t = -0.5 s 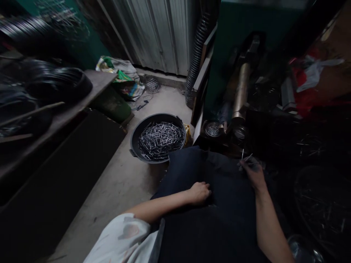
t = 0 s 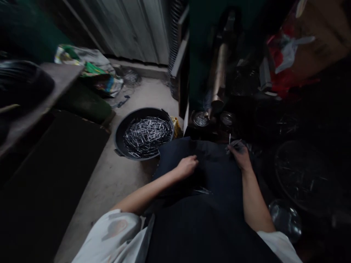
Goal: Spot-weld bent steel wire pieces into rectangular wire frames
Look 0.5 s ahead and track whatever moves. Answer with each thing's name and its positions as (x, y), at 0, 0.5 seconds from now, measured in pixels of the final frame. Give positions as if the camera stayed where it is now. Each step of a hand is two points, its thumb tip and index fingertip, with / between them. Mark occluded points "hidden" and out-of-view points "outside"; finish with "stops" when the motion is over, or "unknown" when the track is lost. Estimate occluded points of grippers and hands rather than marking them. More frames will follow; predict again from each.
left hand: (195, 165)/(195, 168) (184, 159)/(184, 161)

